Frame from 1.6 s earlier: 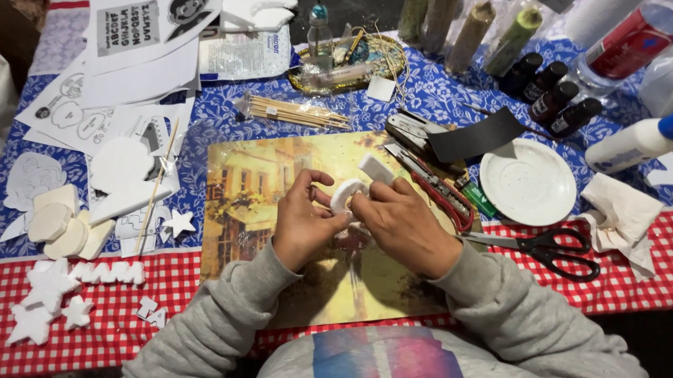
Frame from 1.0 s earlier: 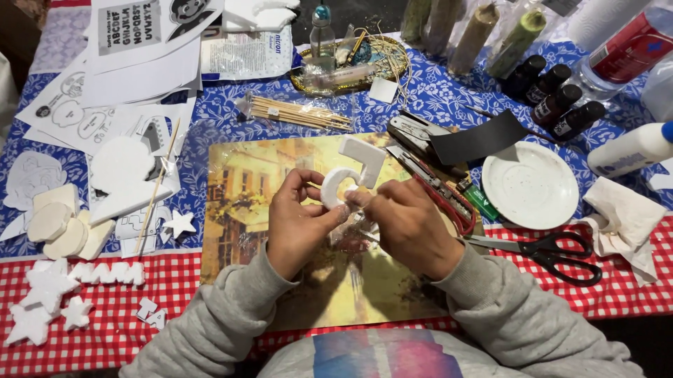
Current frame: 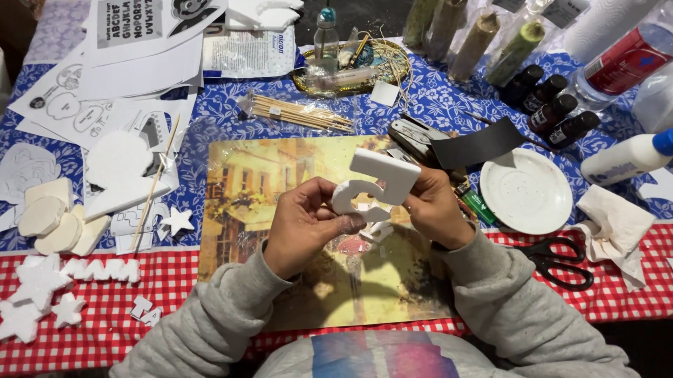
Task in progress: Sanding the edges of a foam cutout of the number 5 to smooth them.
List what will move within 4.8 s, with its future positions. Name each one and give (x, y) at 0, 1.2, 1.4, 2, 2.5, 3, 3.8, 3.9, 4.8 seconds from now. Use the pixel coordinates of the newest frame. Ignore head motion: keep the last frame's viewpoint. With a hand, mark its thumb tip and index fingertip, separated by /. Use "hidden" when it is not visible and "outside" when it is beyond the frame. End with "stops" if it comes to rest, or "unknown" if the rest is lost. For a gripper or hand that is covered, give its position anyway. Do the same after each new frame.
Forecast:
white foam number 5: (373, 186) (370, 179) (367, 176) (364, 171) (359, 176) (364, 176) (356, 170) (357, 170) (363, 184)
left hand: (355, 219)/(348, 199) (354, 213)/(342, 202) (350, 212)/(340, 203) (344, 206)/(334, 196) (345, 205)/(330, 194) (357, 223)/(361, 191) (351, 212)/(345, 207) (354, 213)/(346, 210) (358, 224)/(348, 215)
right hand: (388, 189)/(377, 181) (376, 200)/(364, 191) (376, 191)/(365, 182) (371, 194)/(359, 192) (386, 210)/(376, 209) (377, 216)/(371, 211) (380, 212)/(368, 196) (384, 207)/(366, 192) (361, 224)/(360, 203)

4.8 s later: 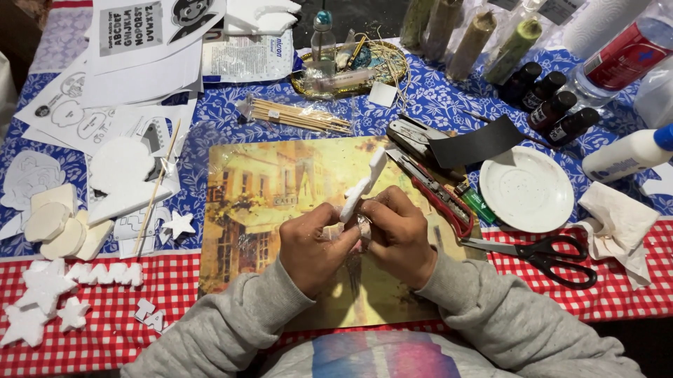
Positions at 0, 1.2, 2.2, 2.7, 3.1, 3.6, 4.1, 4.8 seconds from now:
white foam number 5: (363, 187) (353, 176) (353, 175) (349, 168) (348, 174) (350, 173) (350, 172) (330, 183)
small piece of sandpaper: hidden (365, 198) (360, 199) (407, 185) (356, 193) (361, 194) (360, 195) (355, 201)
left hand: (357, 227)/(348, 218) (346, 216)/(334, 227) (348, 214)/(345, 217) (340, 209)/(342, 196) (347, 213)/(349, 196) (347, 212)/(353, 199) (346, 209)/(354, 199) (353, 216)/(359, 204)
right hand: (361, 227)/(359, 206) (377, 222)/(371, 200) (376, 229)/(361, 201) (414, 189)/(408, 184) (366, 226)/(355, 201) (380, 219)/(363, 199) (374, 220)/(364, 201) (383, 212)/(363, 206)

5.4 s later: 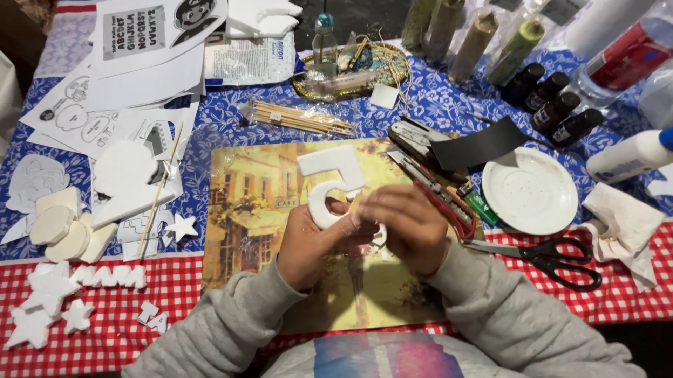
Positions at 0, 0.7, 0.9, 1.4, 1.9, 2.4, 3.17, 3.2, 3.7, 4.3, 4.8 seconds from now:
white foam number 5: (333, 185) (335, 185) (345, 185) (351, 190) (349, 196) (348, 225) (349, 239) (352, 239) (359, 219) (341, 213) (330, 190)
small piece of sandpaper: (356, 203) (370, 186) (346, 217) (344, 226) (352, 206) (358, 189) (394, 178) (394, 176) (393, 180) (404, 164) (344, 219)
left hand: (353, 217)/(354, 212) (337, 199)/(351, 210) (337, 201)/(350, 206) (342, 203)/(347, 218) (340, 206)/(353, 216) (346, 214)/(337, 204) (345, 224)/(329, 205) (345, 225)/(328, 206) (344, 228)/(328, 236) (338, 211)/(344, 187) (316, 183)/(327, 173)
right hand: (389, 213)/(366, 206) (396, 196)/(375, 188) (372, 229)/(353, 222) (373, 232)/(354, 223) (407, 181)/(384, 171) (374, 195)/(367, 187) (406, 184)/(403, 171) (407, 180)/(407, 163) (391, 198)/(384, 203) (415, 150)/(397, 144) (351, 225)/(342, 220)

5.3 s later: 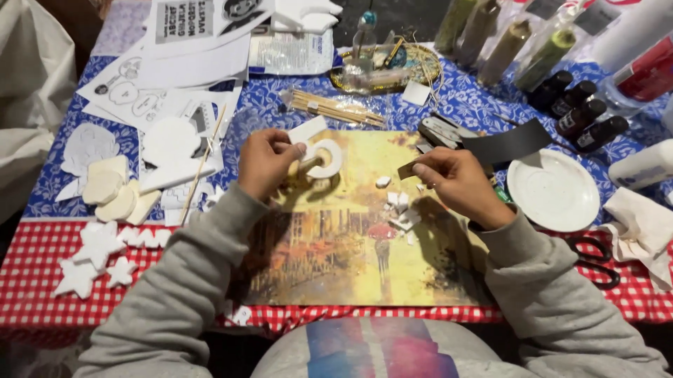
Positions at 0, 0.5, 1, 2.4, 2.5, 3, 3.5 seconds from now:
white foam number 5: (316, 148) (295, 158) stops
small piece of sandpaper: (409, 169) (400, 136) (384, 140) stops
pile of white foam scraps: (400, 208) (400, 208) (400, 208) (391, 216) (381, 223) (386, 221) (388, 232)
left hand: (301, 147)/(292, 141) (352, 253)/(331, 206) (390, 240)/(367, 188) (367, 199)/(346, 165) (361, 213)/(343, 175) (367, 187)/(365, 161) (333, 239)/(302, 196)
right hand: (415, 171)/(406, 172) (397, 140)/(401, 118) (409, 200)/(404, 169) (392, 202)/(374, 175) (395, 214)/(367, 194) (406, 191)/(390, 165) (376, 204)/(353, 186)

